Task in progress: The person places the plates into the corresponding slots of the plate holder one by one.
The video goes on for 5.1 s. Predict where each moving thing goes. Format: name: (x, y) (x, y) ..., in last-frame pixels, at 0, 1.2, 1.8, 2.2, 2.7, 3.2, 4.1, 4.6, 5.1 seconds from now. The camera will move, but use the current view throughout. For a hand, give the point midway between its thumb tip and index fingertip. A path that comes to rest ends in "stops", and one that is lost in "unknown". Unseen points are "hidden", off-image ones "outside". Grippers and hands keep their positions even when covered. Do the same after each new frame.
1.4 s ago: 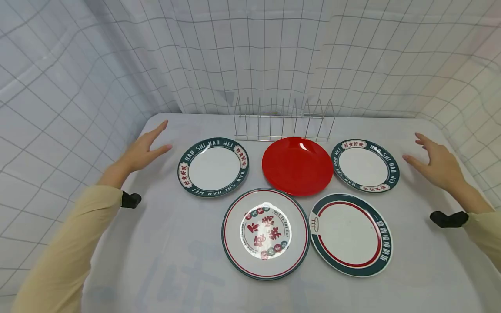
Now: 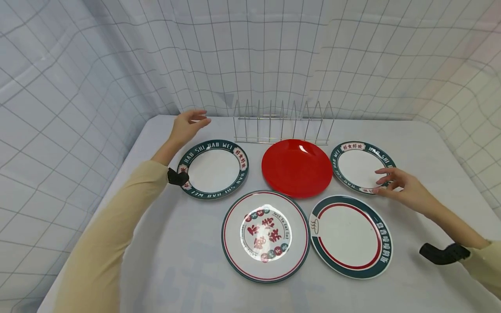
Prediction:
white plate with teal rim and red inner ring: (351, 237) (351, 237) (351, 237) (349, 237) (351, 237) (350, 236) (357, 229) (360, 209) (342, 182)
left hand: (200, 116) (225, 112) stops
right hand: (367, 181) (355, 203) (353, 211) (355, 212) (359, 212) (357, 207) (368, 200) (376, 184) (360, 163)

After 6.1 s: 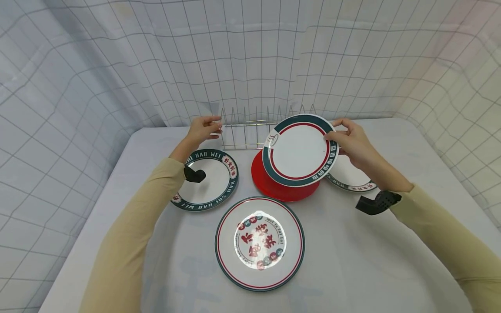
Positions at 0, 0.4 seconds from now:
white plate with teal rim and red inner ring: (301, 150) (285, 137)
right hand: (318, 132) (303, 119)

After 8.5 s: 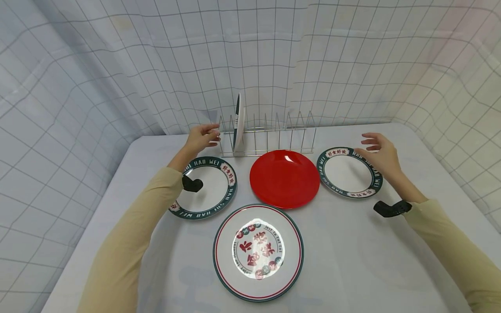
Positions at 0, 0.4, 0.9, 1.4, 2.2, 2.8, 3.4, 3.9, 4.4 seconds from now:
right hand: (351, 141) (361, 150) (362, 157) (360, 159) (361, 163) (362, 164) (365, 162) (367, 161) (370, 153)

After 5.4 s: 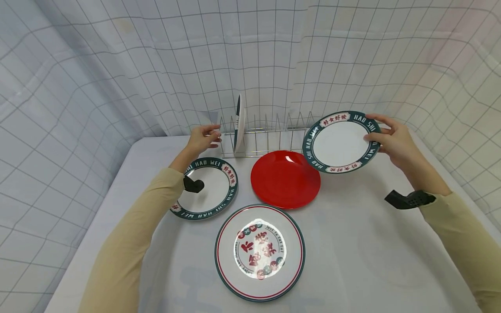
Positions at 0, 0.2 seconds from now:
right hand: (355, 125) (346, 121)

